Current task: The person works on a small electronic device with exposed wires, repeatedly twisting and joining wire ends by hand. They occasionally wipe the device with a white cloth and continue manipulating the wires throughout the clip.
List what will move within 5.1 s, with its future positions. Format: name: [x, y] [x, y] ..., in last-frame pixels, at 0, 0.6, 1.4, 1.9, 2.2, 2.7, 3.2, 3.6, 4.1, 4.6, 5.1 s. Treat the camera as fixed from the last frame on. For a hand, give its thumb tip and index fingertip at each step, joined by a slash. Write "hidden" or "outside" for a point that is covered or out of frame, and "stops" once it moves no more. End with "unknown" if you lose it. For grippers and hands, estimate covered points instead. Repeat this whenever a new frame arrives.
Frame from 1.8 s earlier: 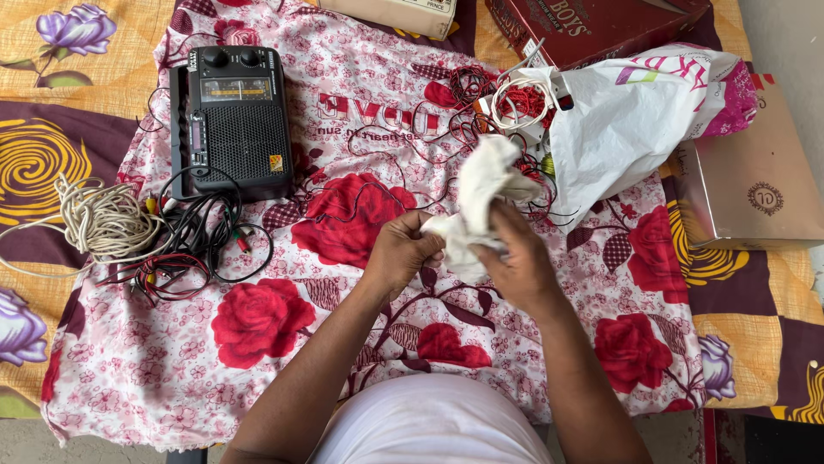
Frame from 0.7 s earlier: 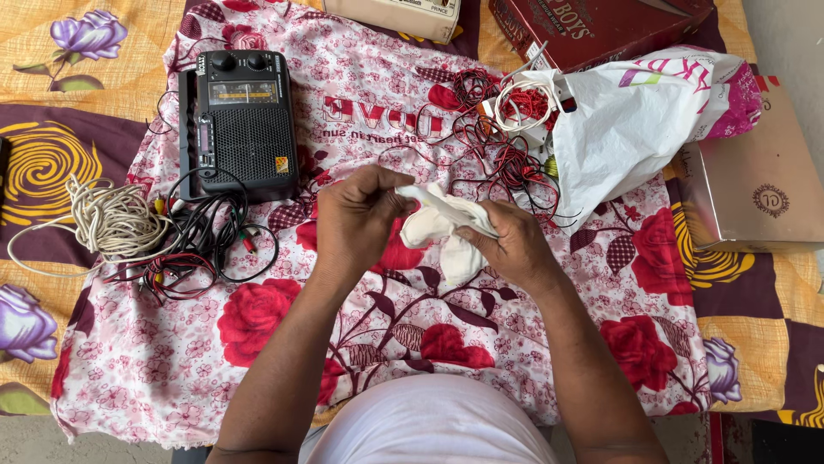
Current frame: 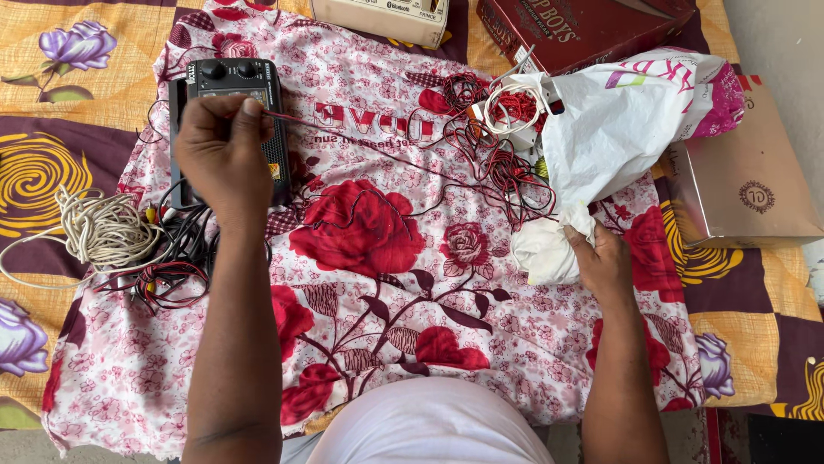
white cloth: [551, 246] [484, 245] [555, 260] [478, 263] [542, 269] [553, 234] stops
thin red and black wire: [406, 164] [447, 194] [432, 192] [439, 193] [374, 139] [423, 180] [441, 232] [434, 208] [440, 252] [448, 240] [450, 243]
left hand: [253, 100]/[248, 109] [475, 201]/[478, 220] [422, 178]/[388, 190] [424, 169]/[442, 184] [335, 120]/[357, 133] [440, 188]/[451, 196] [417, 236]/[425, 252] [383, 190]/[408, 195] [436, 231]/[458, 237] [444, 240]/[463, 255] [445, 237]/[458, 255]
right hand: [567, 229]/[569, 220] [488, 234]/[482, 227] [571, 244]/[562, 236] [481, 251]/[478, 239] [568, 258]/[568, 251] [533, 226]/[555, 187] [516, 227]/[506, 217] [487, 256]/[482, 248] [451, 254]/[452, 243] [465, 237]/[457, 228] [463, 241]/[458, 238]

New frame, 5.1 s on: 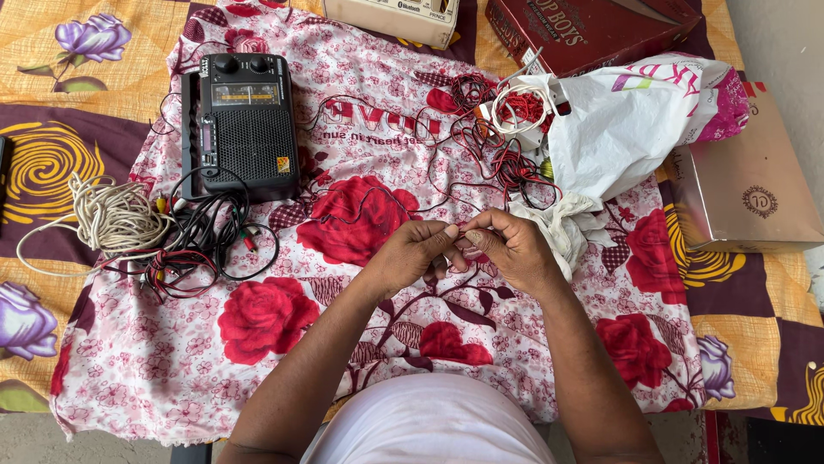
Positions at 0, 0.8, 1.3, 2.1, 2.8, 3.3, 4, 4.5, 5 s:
left hand: [454, 231]/[466, 249] [462, 247]/[459, 243] [452, 236]/[444, 223] [446, 247]/[440, 240] [452, 247]/[455, 248] [447, 246]/[453, 243] [440, 234]/[435, 221] [452, 241]/[439, 247] [427, 222]/[425, 240]
right hand: [471, 235]/[466, 232] [469, 232]/[469, 231] [460, 236]/[459, 229] [458, 243]/[460, 235] [467, 234]/[466, 227] [460, 230]/[463, 224] [454, 238]/[456, 234] [464, 231]/[466, 224] [453, 240]/[454, 231]

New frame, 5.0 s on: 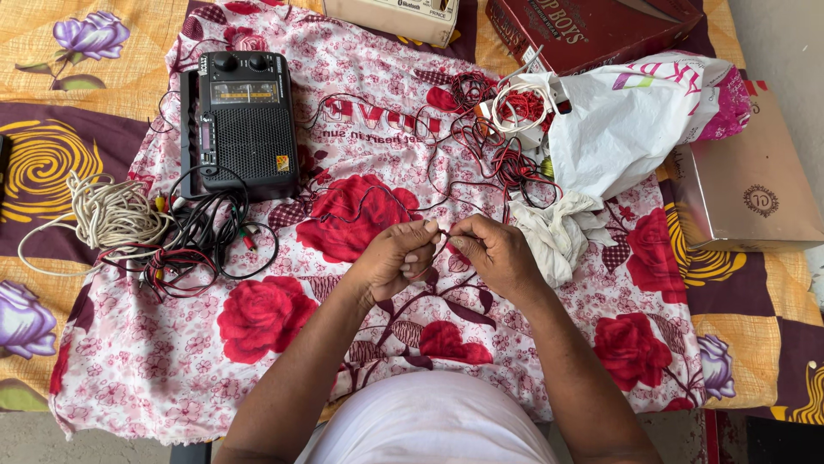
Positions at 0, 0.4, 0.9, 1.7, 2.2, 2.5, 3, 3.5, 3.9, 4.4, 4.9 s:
thin red and black wire: [443, 236] [421, 184] [400, 231] [417, 208] [437, 196] [438, 207] [414, 188] [424, 194] [415, 190] [433, 239] [442, 239]
left hand: [427, 220]/[425, 238] [321, 164]/[334, 180] [395, 189]/[399, 172] [404, 192]/[426, 181] [430, 206]/[439, 177] [428, 204]/[447, 183] [418, 192]/[416, 167] [420, 190]/[436, 183] [416, 190]/[421, 174] [437, 222]/[449, 234] [442, 225]/[443, 222]
right hand: [453, 237]/[455, 229] [537, 212]/[531, 204] [429, 342]/[428, 342] [425, 232]/[417, 241] [463, 207]/[469, 206] [451, 187]/[447, 188] [456, 243]/[463, 250] [432, 220]/[427, 221] [432, 242]/[429, 232] [451, 227]/[451, 218] [454, 219]/[452, 208]

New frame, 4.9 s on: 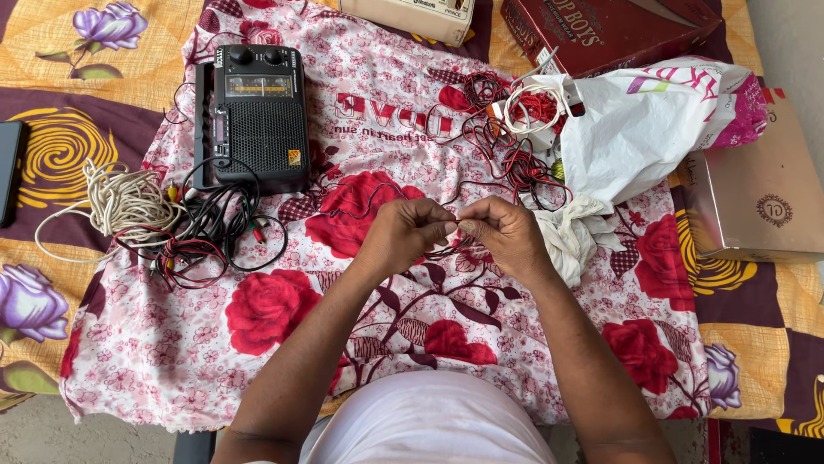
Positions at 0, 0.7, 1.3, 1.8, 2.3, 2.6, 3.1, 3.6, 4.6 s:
left hand: [451, 226]/[451, 224] [440, 208]/[435, 212] [451, 224]/[449, 213] [438, 214]/[438, 210] [439, 210]/[442, 210] [443, 212]/[444, 211] [447, 212]/[442, 204] [451, 223]/[446, 214] [447, 213]/[448, 213]

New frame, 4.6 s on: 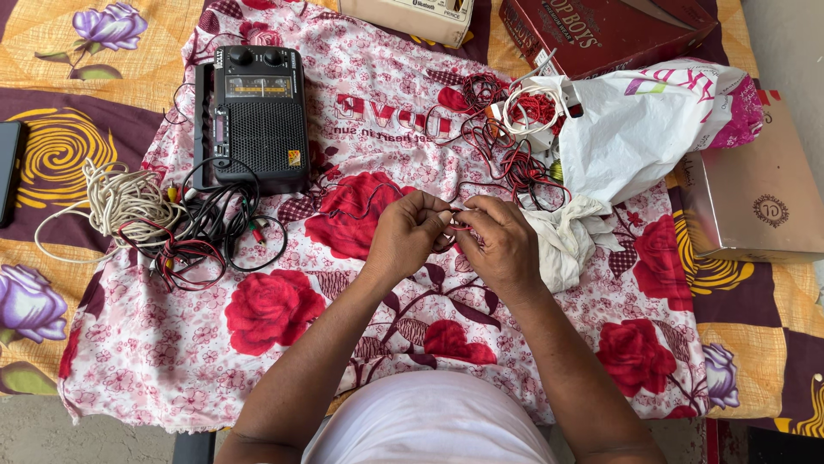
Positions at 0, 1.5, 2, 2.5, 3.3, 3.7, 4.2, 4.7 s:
left hand: [447, 213]/[448, 213] [453, 227]/[455, 216] [448, 218]/[442, 230] [450, 214]/[447, 227] [453, 225]/[447, 217] [456, 225]/[449, 219] [450, 214]/[448, 214] [443, 211]/[445, 208]
right hand: [458, 230]/[461, 214] [469, 223]/[464, 208] [463, 226]/[463, 211] [459, 225]/[468, 217] [478, 218]/[474, 210] [462, 229]/[453, 220] [455, 235]/[453, 224] [463, 227]/[463, 214]

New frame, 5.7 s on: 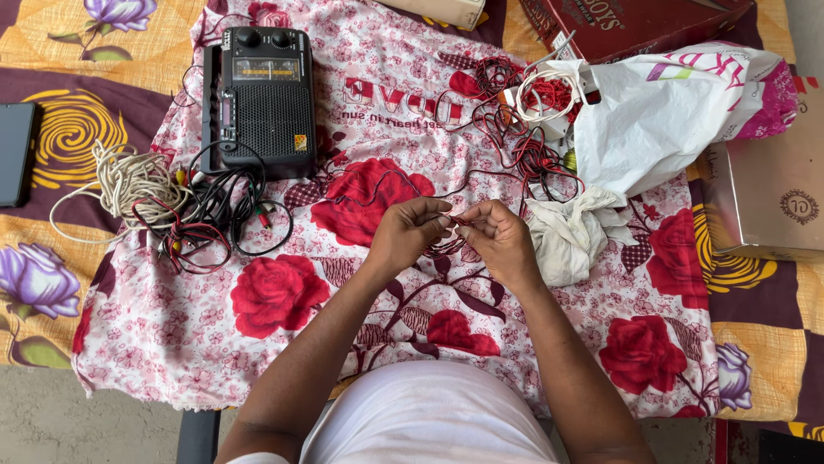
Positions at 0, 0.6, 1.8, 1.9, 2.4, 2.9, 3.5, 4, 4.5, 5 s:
thin red and black wire: [445, 235] [241, 194] [249, 212] stops
long tangled red and black wire: [534, 159] [549, 152] [521, 138] [486, 147] [450, 153] [438, 175] [419, 181] [401, 187] [399, 177] [403, 166]
small red clip: hidden hidden [591, 151] [570, 160] [531, 160] [464, 185] [451, 206] [457, 217] [594, 163] [479, 124]
left hand: [445, 224]/[449, 215] [240, 193]/[246, 196] [442, 200]/[441, 203] [442, 195]/[441, 197] [450, 189]/[449, 181] [447, 183]/[461, 191] [446, 181]/[451, 201] [436, 176]/[436, 197] [419, 173]/[412, 193] [444, 195]/[428, 210]
right hand: [459, 232]/[463, 219] [577, 221]/[587, 209] [583, 157]/[587, 135] [575, 158]/[575, 139] [542, 147]/[535, 142] [493, 176]/[487, 174] [463, 208]/[459, 198] [471, 215]/[471, 207] [608, 149]/[604, 145] [489, 121]/[487, 114]

